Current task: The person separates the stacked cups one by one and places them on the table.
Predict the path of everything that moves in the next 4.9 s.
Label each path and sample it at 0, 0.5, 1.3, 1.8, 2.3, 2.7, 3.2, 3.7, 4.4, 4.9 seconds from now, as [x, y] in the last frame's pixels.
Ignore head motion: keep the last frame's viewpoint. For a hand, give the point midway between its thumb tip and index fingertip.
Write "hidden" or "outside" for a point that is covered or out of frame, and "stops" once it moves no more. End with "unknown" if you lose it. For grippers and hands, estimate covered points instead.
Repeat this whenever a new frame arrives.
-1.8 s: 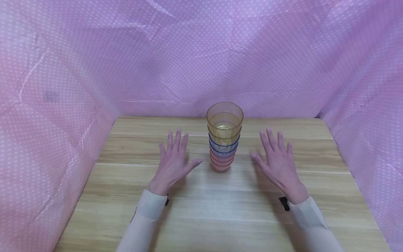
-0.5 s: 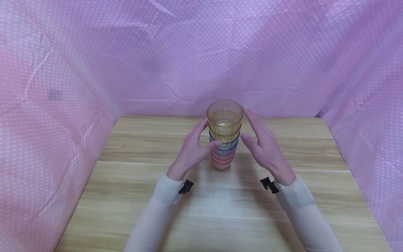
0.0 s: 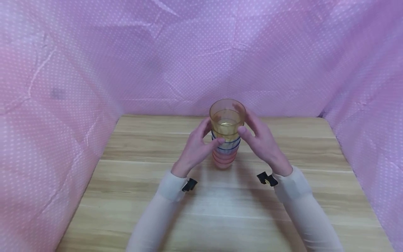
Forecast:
translucent yellow plastic cup: [227, 119] [227, 119] [227, 119] [226, 119] [226, 118] [227, 118] [227, 116] [230, 112] [246, 105] [268, 108]
right hand: [235, 113] [230, 115] [230, 118] [226, 118] [226, 118] [226, 116] [226, 115] [232, 110] [250, 104] [273, 108]

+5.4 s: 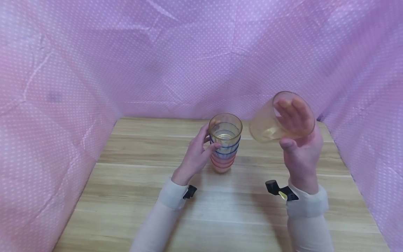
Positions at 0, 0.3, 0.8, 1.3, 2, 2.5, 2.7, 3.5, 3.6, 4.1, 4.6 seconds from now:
translucent yellow plastic cup: [283, 118] [284, 126] [278, 135] [269, 144] [264, 148] [261, 151] [259, 151] [255, 155] [255, 155] [254, 152] [250, 149]
right hand: [288, 121] [289, 127] [282, 135] [269, 144] [266, 147] [261, 150] [259, 151] [255, 154] [254, 154] [255, 151] [251, 148]

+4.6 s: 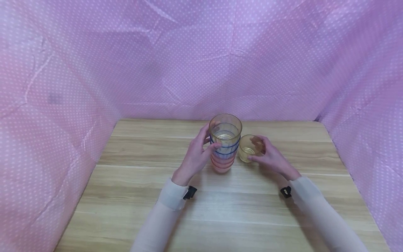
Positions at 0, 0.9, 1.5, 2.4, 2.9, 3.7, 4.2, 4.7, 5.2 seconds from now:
right hand: [251, 148] [251, 148] [254, 145] [261, 133] [247, 131] [235, 133] [235, 134] [233, 131] [229, 129]

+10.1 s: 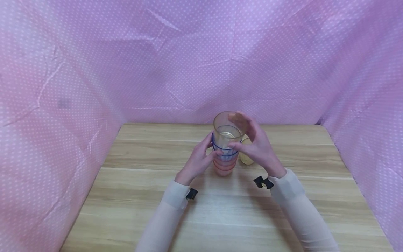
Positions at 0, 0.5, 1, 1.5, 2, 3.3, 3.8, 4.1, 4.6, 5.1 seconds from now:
translucent yellow plastic cup: [229, 130] [232, 127] [237, 123] [248, 121] [263, 122] [281, 129] [283, 132] [284, 135] [284, 141] [282, 143]
right hand: [232, 130] [235, 126] [242, 123] [255, 121] [269, 123] [286, 130] [290, 134] [291, 135] [287, 141] [286, 143]

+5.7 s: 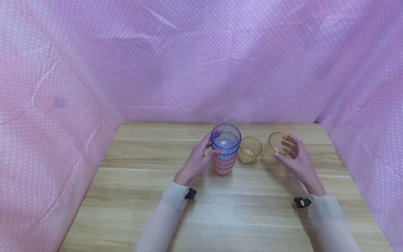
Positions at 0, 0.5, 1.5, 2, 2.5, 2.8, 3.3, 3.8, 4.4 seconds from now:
translucent yellow plastic cup: [278, 146] [277, 149] stops
right hand: [281, 146] [279, 148] [276, 150] [276, 151] [279, 150] [284, 144] [275, 143] [252, 140] [234, 139]

